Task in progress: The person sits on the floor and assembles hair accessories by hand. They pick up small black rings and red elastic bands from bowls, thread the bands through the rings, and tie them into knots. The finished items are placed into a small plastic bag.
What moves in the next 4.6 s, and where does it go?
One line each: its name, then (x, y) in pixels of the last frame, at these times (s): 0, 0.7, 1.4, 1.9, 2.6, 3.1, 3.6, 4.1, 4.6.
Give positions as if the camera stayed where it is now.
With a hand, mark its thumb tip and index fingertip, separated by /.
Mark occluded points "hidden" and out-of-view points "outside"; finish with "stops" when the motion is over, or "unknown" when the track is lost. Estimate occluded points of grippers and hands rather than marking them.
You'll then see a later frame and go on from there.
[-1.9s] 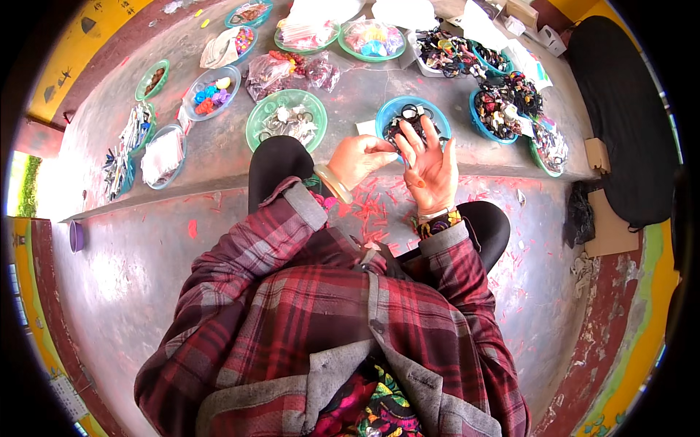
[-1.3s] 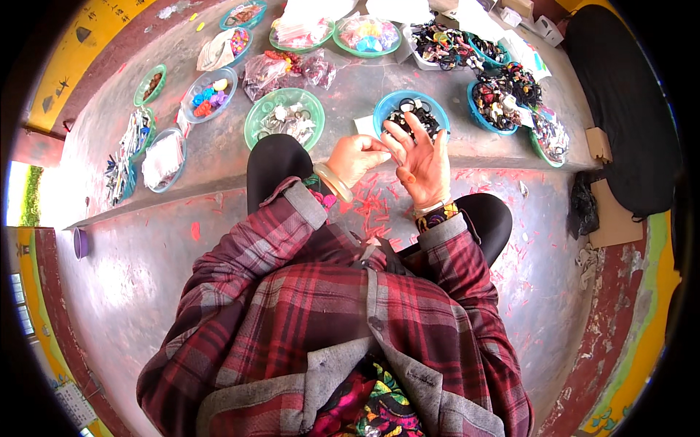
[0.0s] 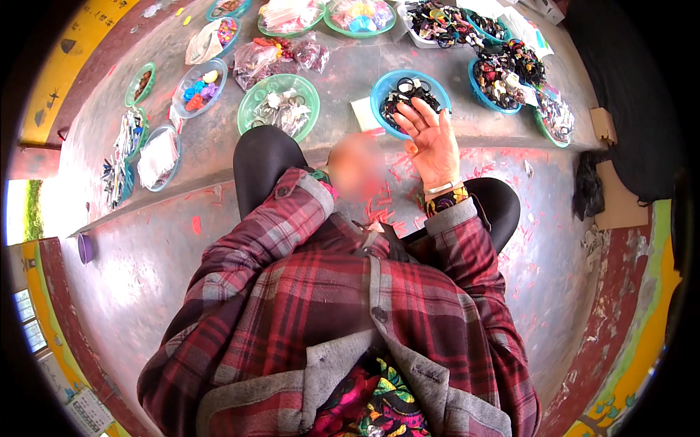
left hand: (365, 163)/(366, 162) (382, 189)/(370, 163) (351, 127)/(380, 137) (349, 124)/(386, 134) (339, 121)/(371, 129) (322, 120)/(346, 127) (317, 122)/(336, 126) (321, 129)/(338, 131) (325, 129)/(343, 134)
right hand: (447, 111)/(415, 101) (434, 112)/(407, 106) (427, 114)/(407, 109) (396, 135)/(393, 134) (397, 135)/(394, 133) (387, 158)/(387, 154) (393, 141)/(394, 140) (374, 151)/(379, 149) (374, 140)/(373, 143)

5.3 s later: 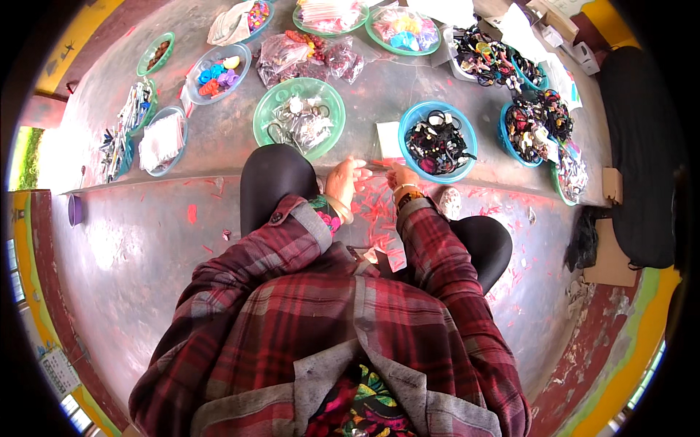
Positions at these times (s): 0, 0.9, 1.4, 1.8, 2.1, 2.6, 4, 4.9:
small clear plastic bag with red strip: hidden (379, 173) (377, 178) (386, 185) (404, 200) (392, 172) stops
left hand: (348, 157)/(363, 164) (358, 160)/(365, 165) (353, 157)/(361, 161) (386, 198)/(395, 171) (387, 205)/(393, 195) (377, 168)/(383, 167) (387, 186)/(388, 184) (387, 186)/(387, 188)
right hand: (393, 161)/(392, 167) (389, 168)/(398, 160) (384, 173)/(388, 165) (403, 187)/(388, 166) (414, 185)/(410, 161) (399, 190)/(393, 190) stops

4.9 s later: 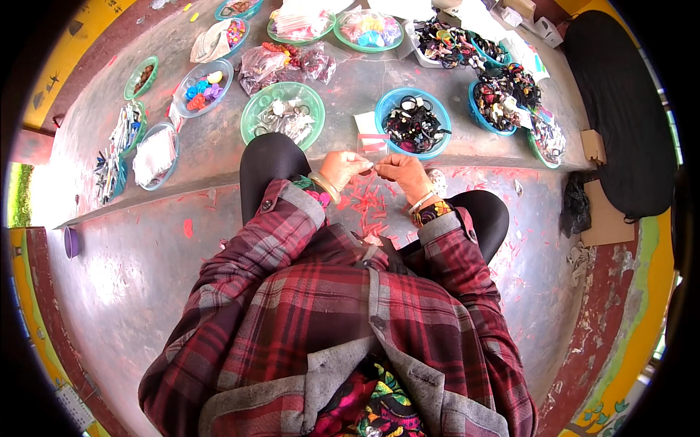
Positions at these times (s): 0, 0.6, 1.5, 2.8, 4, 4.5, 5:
left hand: (369, 162)/(370, 165) (369, 161)/(369, 162) (368, 159)/(368, 159) (367, 164)/(368, 165) (360, 149)/(361, 151) (362, 153)/(366, 157) (362, 153)/(367, 155)
right hand: (379, 167)/(376, 169) (380, 166)/(379, 168) (378, 169)/(381, 171) (381, 164)/(377, 151) (378, 162)/(376, 167) (366, 176)/(370, 168) (381, 167)/(377, 167)

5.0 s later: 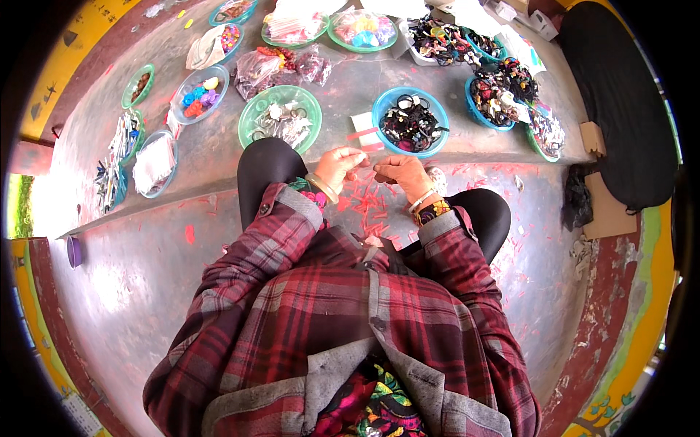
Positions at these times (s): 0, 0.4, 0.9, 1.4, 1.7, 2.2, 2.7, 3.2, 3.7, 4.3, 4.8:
small clear plastic bag with red strip: (365, 152) (365, 152) (366, 155) (367, 155) (366, 155) (368, 159) (368, 163) (369, 162) (369, 170) (370, 169) (368, 159)
left hand: (360, 155)/(364, 156) (359, 155)/(362, 156) (361, 159)/(363, 158) (362, 162)/(366, 159) (361, 161)/(366, 160) (362, 165)/(365, 164) (364, 166)/(370, 163) (361, 167)/(367, 165) (365, 178)/(373, 172) (366, 174)/(374, 167) (367, 169)/(372, 165)
right hand: (378, 168)/(375, 168) (375, 170)/(373, 172) (371, 176)/(371, 179) (368, 178)/(372, 179) (370, 179)/(372, 179) (377, 166)/(377, 151) (377, 170)/(379, 171) (378, 170)/(379, 168) (375, 172)/(374, 170) (376, 172)/(371, 165) (376, 176)/(371, 161)

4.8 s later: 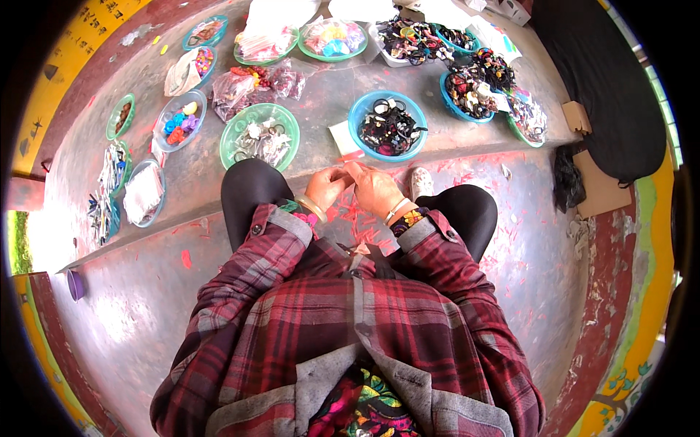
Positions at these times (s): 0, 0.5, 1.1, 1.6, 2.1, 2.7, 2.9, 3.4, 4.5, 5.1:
small clear plastic bag with red strip: (348, 168) (333, 165) (318, 142) (338, 156) (340, 154) (350, 155) (351, 156) (357, 159) (359, 148) (356, 152)
black elastic hair tie: hidden hidden hidden hidden (395, 126) (363, 155) (361, 153) (364, 161) (363, 152) (357, 164)
left hand: (348, 179)/(352, 173) (336, 165)/(342, 165) (317, 142)/(324, 144) (333, 156)/(337, 159) (338, 155)/(341, 158) (348, 157)/(346, 163) (350, 158)/(348, 165) (361, 163)/(361, 165) (352, 144)/(362, 144) (348, 140)/(359, 143)
right hand: (357, 184)/(350, 171) (353, 187)/(332, 157) (375, 115)/(369, 110) (366, 140)/(369, 140) (393, 118)/(392, 117) (368, 144)/(364, 139) (363, 144)/(363, 141) (365, 150)/(361, 150) (373, 137)/(366, 135) (375, 147)/(361, 145)

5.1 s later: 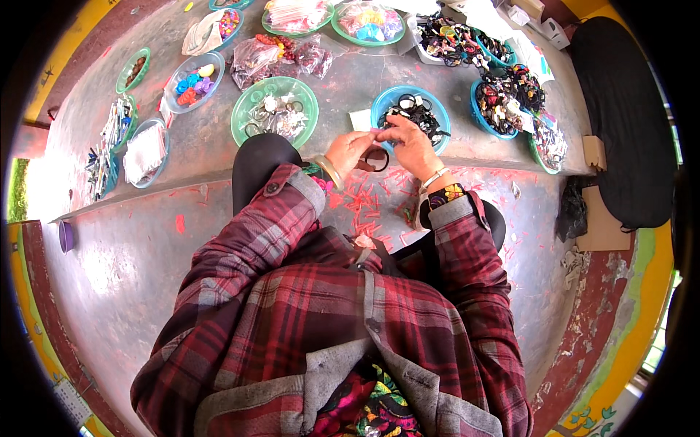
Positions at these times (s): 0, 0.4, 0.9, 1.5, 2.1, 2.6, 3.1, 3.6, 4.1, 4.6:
small clear plastic bag with red strip: (376, 146) (377, 145) (373, 138) (377, 138) (365, 201) (365, 213) (374, 212) (370, 223) (367, 225) (367, 214)
black elastic hair tie: (375, 160) (375, 160) (373, 154) (374, 156) (360, 214) (358, 231) (370, 229) hidden hidden hidden
left hand: (372, 134)/(382, 138) (371, 133)/(381, 133) (361, 125)/(374, 128) (365, 132)/(376, 133) (355, 185)/(365, 186) (357, 202)/(366, 201) (371, 202)/(384, 194) (366, 223)/(371, 218) (364, 223)/(367, 221) (363, 224)/(363, 222)
right hand: (397, 145)/(383, 140) (399, 147)/(385, 142) (391, 134)/(390, 128) (392, 133)/(389, 136) (387, 192)/(381, 193) (391, 204)/(385, 206) (387, 212)/(387, 201) (378, 223)/(383, 220) (375, 223)/(379, 222) (372, 224)/(377, 224)

